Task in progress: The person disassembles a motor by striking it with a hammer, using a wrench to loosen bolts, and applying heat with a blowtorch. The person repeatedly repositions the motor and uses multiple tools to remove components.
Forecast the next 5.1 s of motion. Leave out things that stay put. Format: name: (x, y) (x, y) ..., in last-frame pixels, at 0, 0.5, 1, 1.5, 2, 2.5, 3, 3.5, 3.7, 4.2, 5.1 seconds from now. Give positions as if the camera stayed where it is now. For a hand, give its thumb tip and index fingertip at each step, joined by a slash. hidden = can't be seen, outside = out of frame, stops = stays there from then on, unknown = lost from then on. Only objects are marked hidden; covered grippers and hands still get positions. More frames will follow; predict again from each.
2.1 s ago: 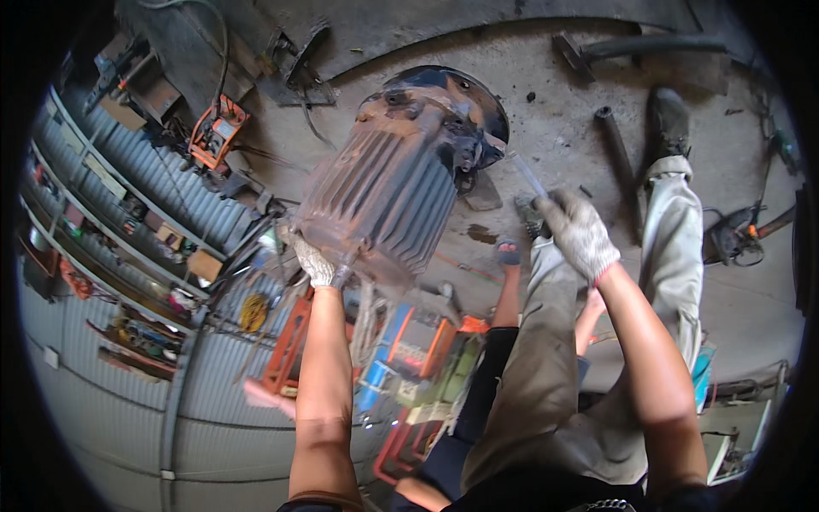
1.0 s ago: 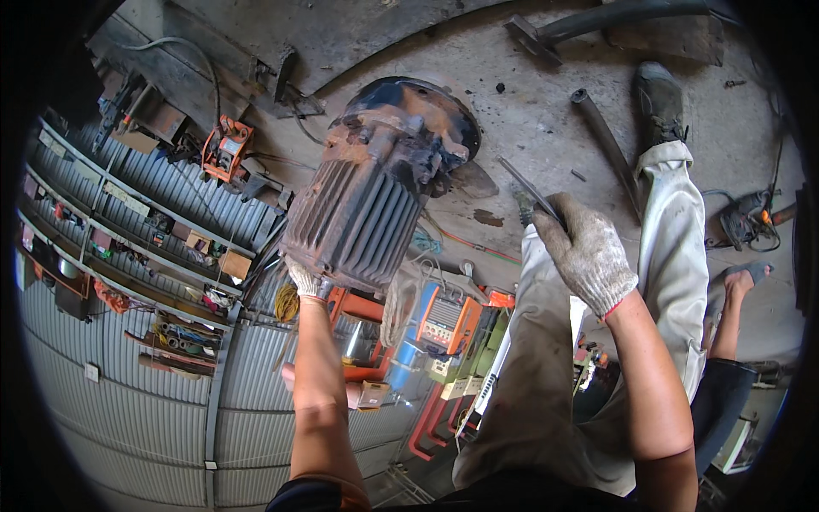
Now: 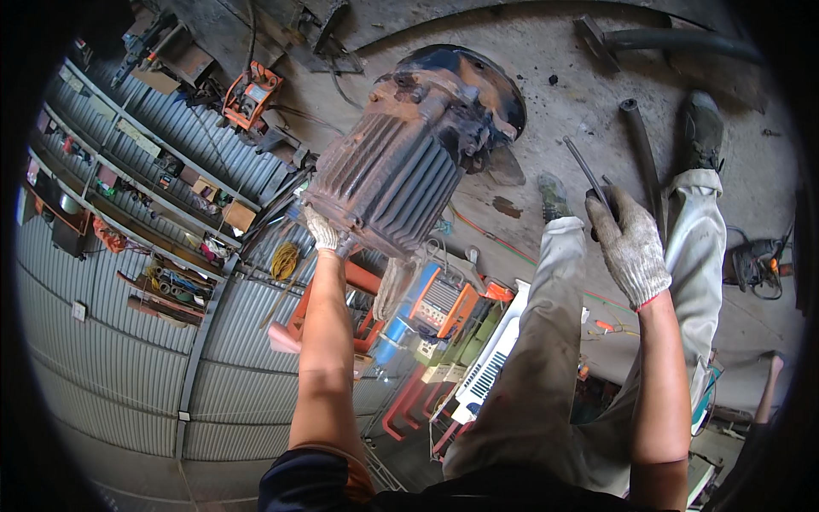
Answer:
L-shaped steel hex key: (590, 175) (592, 174) (586, 169) (579, 182) (533, 237) (487, 286) (496, 274) (505, 262) (497, 267) (442, 260) (417, 245)
left hand: (303, 196)/(319, 180) (300, 194)/(319, 179) (304, 188)/(323, 174) (302, 175)/(333, 154) (317, 149)/(359, 138) (334, 146)/(359, 129) (337, 146)/(367, 136) (324, 153)/(350, 141) (321, 157)/(344, 141) (323, 157)/(347, 145) (321, 155)/(344, 138)
right hand: (596, 204)/(600, 198) (598, 203)/(601, 198) (591, 201)/(595, 200) (582, 204)/(591, 186) (528, 279)/(529, 266) (481, 298)/(487, 278) (483, 303)/(483, 281) (507, 298)/(511, 279) (503, 294)/(510, 275) (442, 286)/(449, 276) (398, 245)/(397, 241)

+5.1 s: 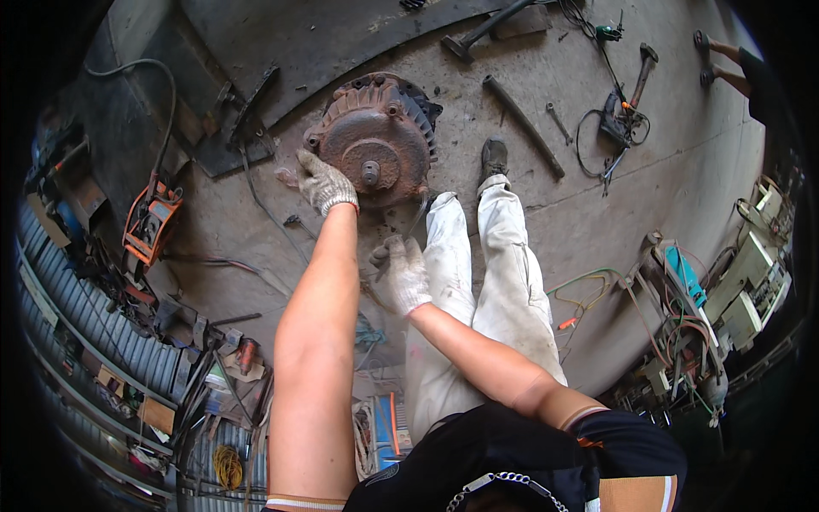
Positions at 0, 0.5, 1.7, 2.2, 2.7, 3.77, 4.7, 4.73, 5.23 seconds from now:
L-shaped steel hex key: (411, 228) (410, 227) (405, 220) (398, 212) (393, 245) (406, 213) (394, 203) (394, 202) (386, 203)
sledgehammer with gray pipe handle: (484, 28) (484, 28) (484, 28) (484, 28) (484, 28) (524, 171) (639, 240) (641, 239) (571, 219)
left hand: (299, 149)/(305, 158) (299, 149)/(306, 155) (299, 152)/(290, 155) (393, 224)/(385, 223) (384, 261)/(385, 258) (401, 224)/(391, 229) (385, 215)/(374, 214) stops
right hand: (391, 239)/(386, 243) (389, 230)/(382, 237) (388, 234)/(379, 243) (388, 244)/(380, 241) (499, 107)/(499, 98) (530, 180)/(532, 160) (602, 165)/(623, 189) (604, 165)/(624, 187) (544, 217)/(550, 192)

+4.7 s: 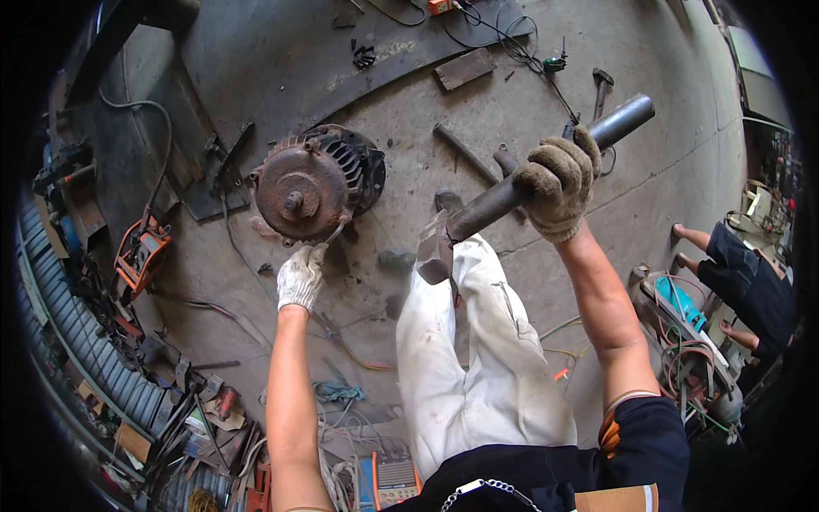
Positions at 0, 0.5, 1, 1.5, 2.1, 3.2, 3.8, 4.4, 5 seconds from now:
L-shaped steel hex key: (333, 236) (327, 237) (322, 234) (313, 236) (290, 243) (234, 313) (293, 279) (338, 230) (342, 215)
sledgehammer with gray pipe handle: (512, 192) (474, 216) (511, 256) (534, 254) (563, 284) hidden hidden hidden hidden
hammer with brown and red handle: (600, 97) (600, 97) (600, 97) (600, 97) (600, 97) (599, 111) (618, 106) (466, 248) (409, 203)
left hand: (321, 245)/(316, 248) (319, 247)/(313, 252) (310, 249)/(304, 249) (304, 248)/(300, 245) (286, 248)/(287, 265) (242, 311)/(225, 314) (294, 284)/(284, 285) (335, 246)/(322, 253) (336, 236)/(326, 235)
right hand: (505, 158)/(521, 168) (465, 232)/(473, 207) (503, 232)/(490, 268) (512, 261)/(502, 271) (545, 299)/(544, 305) (586, 132)/(595, 134) (626, 137)/(623, 141) (466, 252)/(458, 212) (386, 239)/(387, 201)

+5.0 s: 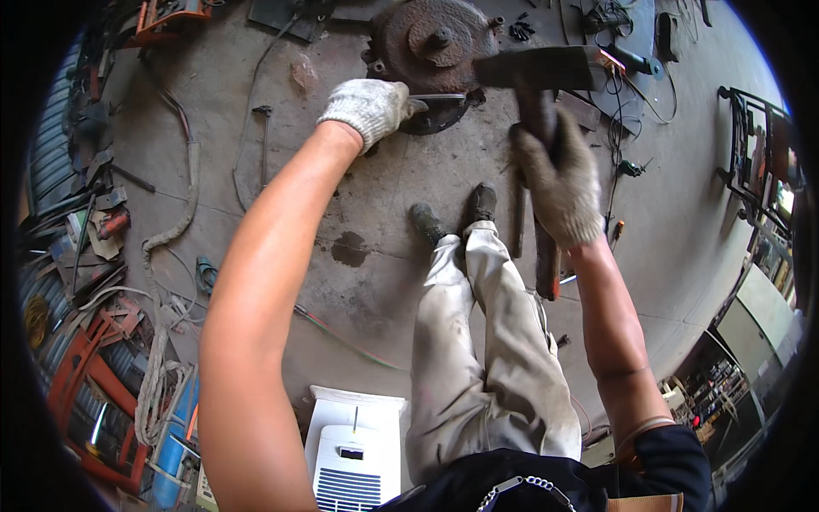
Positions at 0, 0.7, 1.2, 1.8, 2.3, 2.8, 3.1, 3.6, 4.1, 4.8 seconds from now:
L-shaped steel hex key: (433, 97) (421, 101) (424, 104) (416, 117) (434, 137) (406, 118) (424, 134) (405, 131) (425, 118) (435, 93)
hammer with brown and red handle: (541, 134) (509, 147) (519, 136) (532, 77) (535, 70) (536, 62) (533, 56) (529, 53) (524, 55) (517, 130)
left hand: (410, 108)/(394, 103) (413, 109)/(389, 107) (415, 111)/(388, 111) (406, 135)/(383, 147) (453, 153)/(458, 174) (396, 134)/(367, 148) (418, 152)/(398, 170) (389, 151)/(377, 156) (393, 125)/(389, 129) (414, 101)/(385, 97)
right hand: (515, 138)/(533, 113) (482, 137)/(506, 106) (488, 136)/(505, 121) (497, 77)/(514, 73) (494, 71)/(508, 63) (494, 70)/(505, 62) (494, 64)/(511, 63) (496, 63)/(519, 65) (498, 64)/(522, 67) (496, 133)/(510, 105)

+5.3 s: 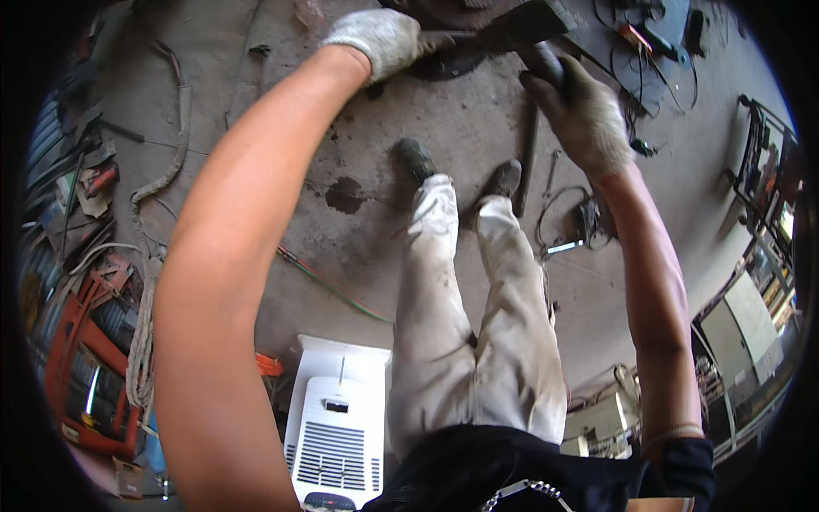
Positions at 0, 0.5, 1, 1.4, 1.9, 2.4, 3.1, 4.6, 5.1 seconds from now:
L-shaped steel hex key: (445, 35) (458, 39) (459, 42) (448, 53) (425, 66) (394, 75) (408, 56) (369, 44) (362, 45)
hammer with brown and red handle: (550, 70) (584, 69) (566, 96) (538, 84) (572, 173) (564, 137) stops
left hand: (446, 41)/(406, 38) (443, 46)/(405, 50) (444, 50)/(404, 58) (438, 53)/(399, 61) (425, 77)/(394, 101) (396, 109)/(431, 150) (400, 25)/(415, 54) (375, 29)/(366, 45) (376, 34)/(370, 24)
right hand: (528, 84)/(545, 65) (548, 71)/(560, 58) (533, 76)/(547, 59) (521, 88)/(535, 77) (560, 153)/(565, 165) (561, 141)/(572, 136) (461, 119)/(433, 148) (330, 111)/(334, 102) (267, 89)/(273, 84)

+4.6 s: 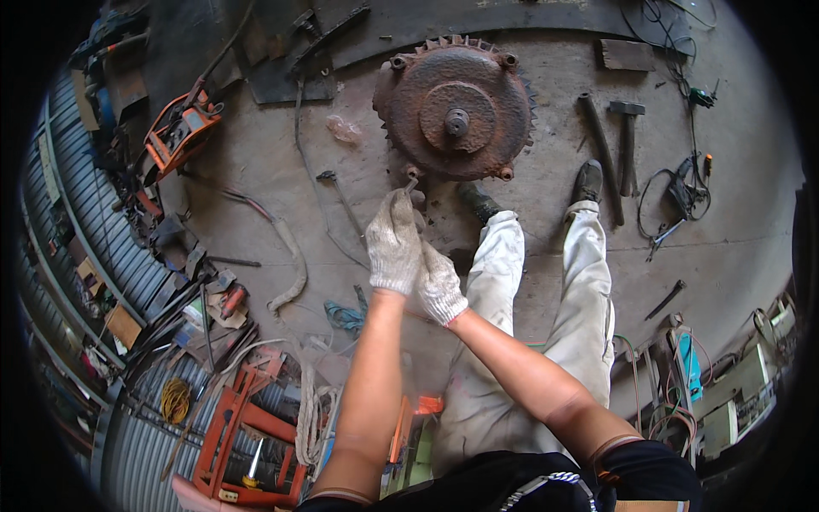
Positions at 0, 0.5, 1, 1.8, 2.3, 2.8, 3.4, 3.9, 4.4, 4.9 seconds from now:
L-shaped steel hex key: (409, 189) (405, 183) (401, 186) (396, 191) (384, 194) (320, 224) (353, 233) (398, 184) (390, 175) (384, 175)
hammer with brown and red handle: (628, 141) (628, 141) (628, 141) (628, 141) (628, 141) (628, 140) (597, 236) (519, 283) (473, 264) (459, 240)
left hand: (405, 196)/(407, 197) (409, 189)/(399, 180) (410, 192)/(396, 189) (410, 191)/(394, 189) (393, 193)/(380, 185) (338, 216)/(324, 208) (379, 232)/(365, 225) (411, 186)/(392, 186) (395, 187)/(385, 176) (378, 215)/(379, 198)
right hand: (411, 256)/(410, 240) (352, 244)/(354, 234) (362, 265)/(367, 251) (350, 272)/(356, 258) (532, 187)/(537, 186) (619, 145)/(628, 145) (583, 255)/(588, 229) (506, 308)/(508, 270) (460, 294)/(466, 250) (447, 273)/(457, 235)

